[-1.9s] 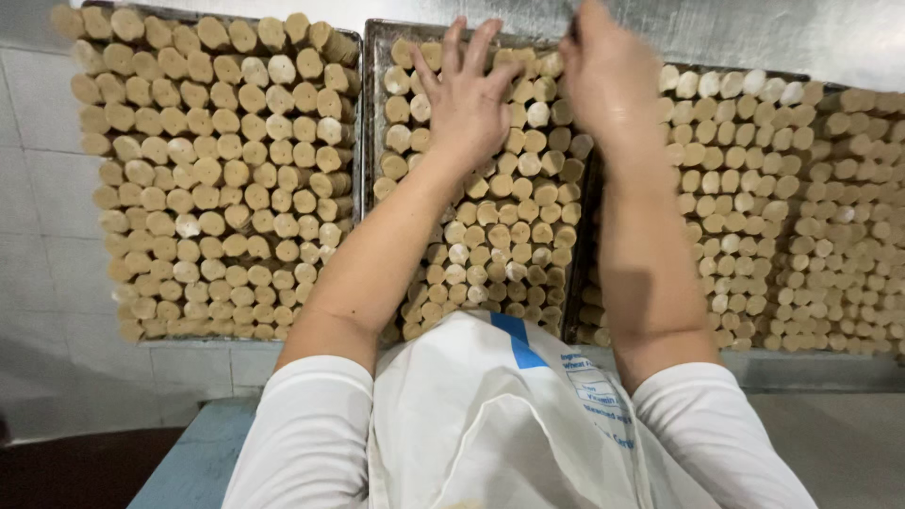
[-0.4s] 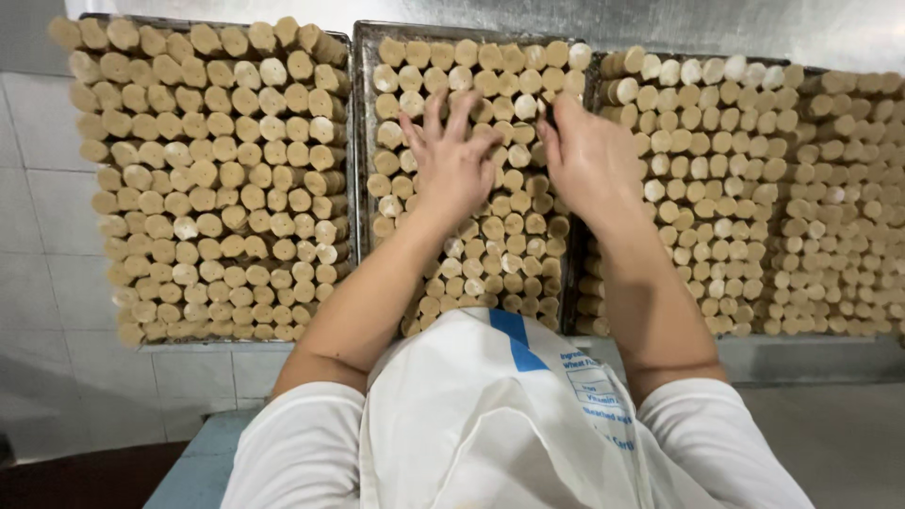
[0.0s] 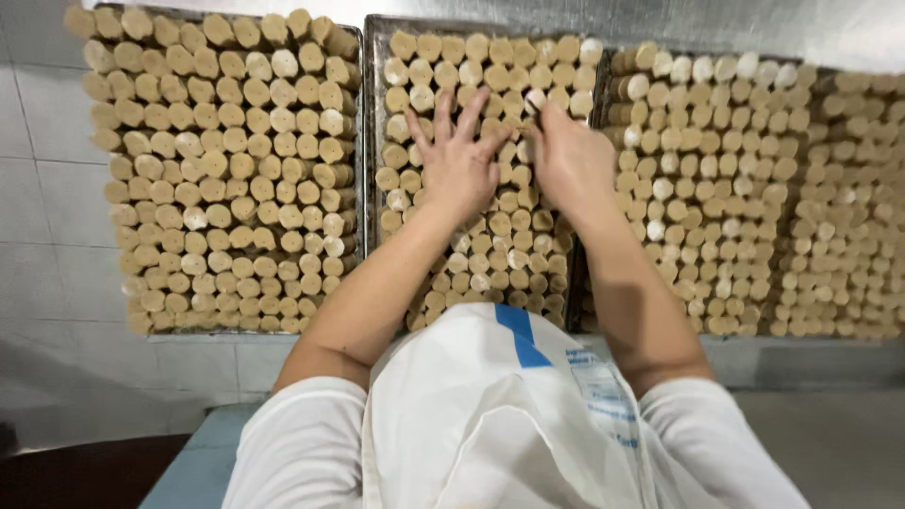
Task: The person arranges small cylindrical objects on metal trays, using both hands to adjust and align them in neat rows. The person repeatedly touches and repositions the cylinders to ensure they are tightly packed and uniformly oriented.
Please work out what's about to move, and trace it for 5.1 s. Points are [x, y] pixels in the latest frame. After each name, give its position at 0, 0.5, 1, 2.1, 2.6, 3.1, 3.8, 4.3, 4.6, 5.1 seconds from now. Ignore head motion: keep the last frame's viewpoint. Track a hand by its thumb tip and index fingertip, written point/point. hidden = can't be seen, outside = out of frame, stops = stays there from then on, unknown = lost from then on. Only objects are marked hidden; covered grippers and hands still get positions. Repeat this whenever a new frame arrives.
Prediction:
small dark-handled metal tool: [533, 109] [544, 147] [555, 143] [534, 111] [552, 70] [589, 16] [581, 12] [596, 12] [606, 38] [580, 48]
left hand: [488, 161]/[512, 131] [485, 181]/[505, 152] [485, 191]/[500, 174] [504, 155]/[524, 122] [507, 128]/[522, 93] [517, 92]/[533, 51] [541, 74]/[556, 29] [556, 77]/[576, 34] [550, 91]/[566, 64] [545, 96]/[556, 71]
right hand: [533, 130]/[547, 128] [531, 149]/[547, 147] [537, 152]/[551, 150] [539, 126]/[554, 122] [547, 82]/[561, 66] [566, 35]/[579, 23] [574, 29]/[587, 16] [586, 26]/[603, 6] [603, 44]/[624, 30] [585, 57]/[596, 61]

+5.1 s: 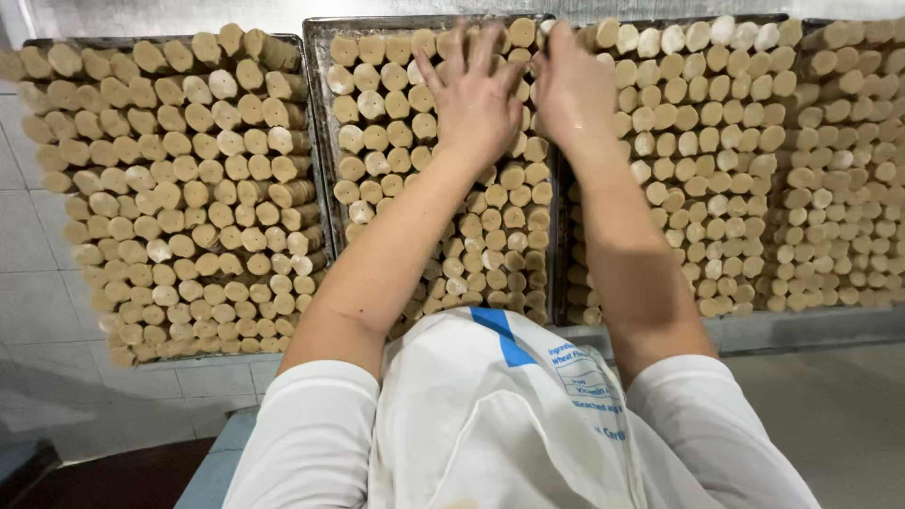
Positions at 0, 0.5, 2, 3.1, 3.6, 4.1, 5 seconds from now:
small dark-handled metal tool: [544, 47] [527, 83] [523, 115] [559, 158] [544, 178] [524, 193] [546, 395]
left hand: [512, 99]/[522, 72] [495, 128]/[512, 98] [492, 156]/[507, 122] [499, 191]/[514, 170] [483, 207]/[498, 185] [491, 232]/[509, 197] [389, 367]/[397, 349]
right hand: [550, 56]/[562, 59] [530, 80]/[548, 75] [518, 123]/[535, 115] [556, 174]/[570, 166] [544, 194]/[559, 187] [525, 199]/[533, 186] [537, 409]/[548, 394]

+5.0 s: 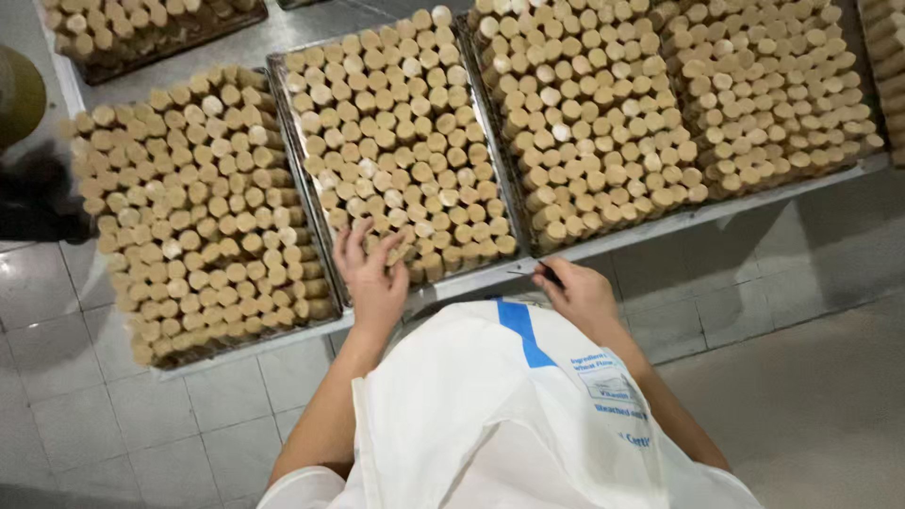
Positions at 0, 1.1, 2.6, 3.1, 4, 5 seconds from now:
small dark-handled metal tool: [540, 270] [548, 213] [542, 154] [538, 128] [544, 90] [552, 149]
left hand: [397, 266]/[399, 243] [536, 233]/[526, 231] [534, 191]/[535, 174] [524, 173]/[523, 158] [511, 151]/[514, 130] [536, 189]/[543, 168]
right hand: [535, 283]/[543, 272] [553, 218]/[561, 207] [544, 160]/[552, 150] [536, 135]/[544, 127] [536, 105]/[546, 94] [559, 147]/[570, 136]

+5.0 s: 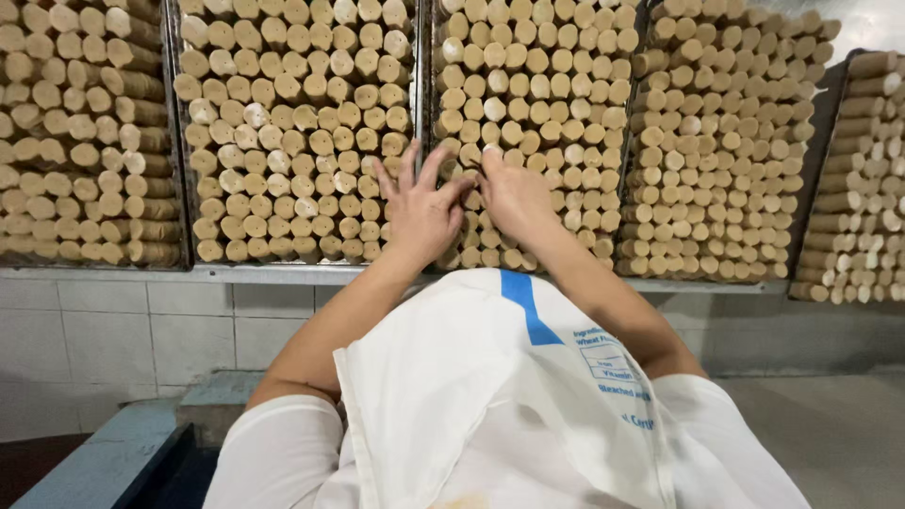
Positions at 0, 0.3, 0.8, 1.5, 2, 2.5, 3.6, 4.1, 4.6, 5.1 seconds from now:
small dark-handled metal tool: [479, 171] [506, 185] [499, 212] [526, 227] [550, 232] [546, 226] [517, 183] [528, 145] [515, 113] [511, 120]
left hand: [454, 207]/[467, 186] [460, 214]/[473, 194] [467, 239]/[482, 220] [474, 260]/[487, 243] [478, 269]/[497, 253] [491, 263]/[511, 246] [489, 223]/[502, 195] [484, 200]/[492, 174] [479, 176]/[484, 139] [490, 171]/[500, 134]
right hand: [487, 172]/[502, 163] [490, 189]/[504, 183] [498, 218]/[515, 212] [518, 232]/[531, 227] [532, 241]/[547, 240] [538, 235]/[553, 231] [512, 187]/[527, 181] [511, 151]/[522, 147] [510, 123]/[519, 114] [518, 119]/[533, 111]

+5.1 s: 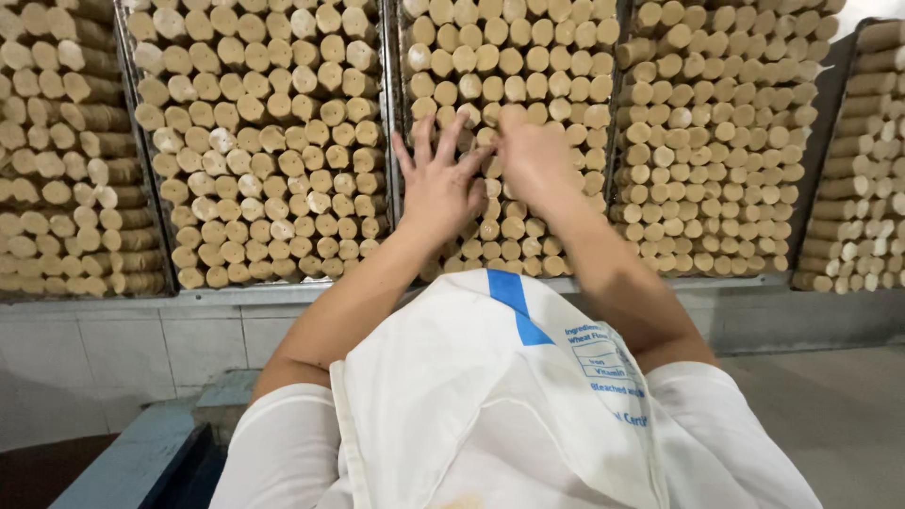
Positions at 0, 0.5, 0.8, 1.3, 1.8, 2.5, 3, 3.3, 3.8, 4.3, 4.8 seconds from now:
small dark-handled metal tool: [498, 133] [500, 155] [525, 173] [521, 194] [531, 208] [523, 230] [526, 242] [542, 238] [538, 222] [533, 204] [533, 194]
left hand: [479, 185]/[487, 147] [475, 206]/[488, 182] [478, 212]/[493, 188] [483, 228]/[497, 211] [487, 243]/[503, 226] [492, 262]/[515, 242] [489, 276]/[510, 258] [498, 271]/[523, 252] [509, 256]/[521, 235] [508, 253]/[523, 219] [509, 249]/[517, 211]
right hand: [505, 132]/[520, 123] [503, 159]/[520, 154] [517, 183]/[533, 180] [527, 206]/[543, 201] [532, 219]/[546, 211] [523, 234]/[539, 227] [531, 251]/[537, 233] [554, 246]/[561, 232] [542, 226]/[555, 218] [534, 212]/[550, 204] [535, 202]/[545, 193]

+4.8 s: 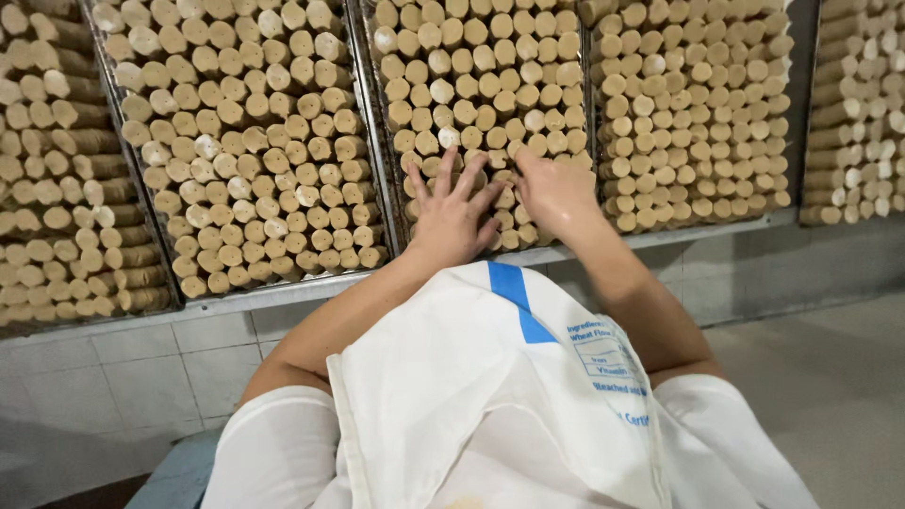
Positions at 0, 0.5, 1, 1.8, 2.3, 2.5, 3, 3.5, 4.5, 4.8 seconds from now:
small dark-handled metal tool: [512, 167] [509, 142] hidden hidden [531, 226] [524, 256] [550, 265] [469, 113] [427, 57] [476, 45]
left hand: [496, 225]/[499, 186] [488, 199]/[486, 165] [502, 181]/[491, 133] [482, 209]/[487, 199] [493, 218]/[495, 215] [499, 257]/[505, 251] [480, 250]/[483, 240] [391, 133]/[384, 101] [433, 115]/[434, 87] [445, 115]/[445, 92]
right hand: [515, 175]/[523, 165] [505, 154]/[514, 143] [503, 153]/[503, 148] [523, 237]/[518, 232] [528, 252]/[521, 205] [523, 274]/[517, 255] [534, 273]/[535, 264] [459, 134]/[471, 122] [436, 63]/[449, 47] [470, 59]/[486, 47]

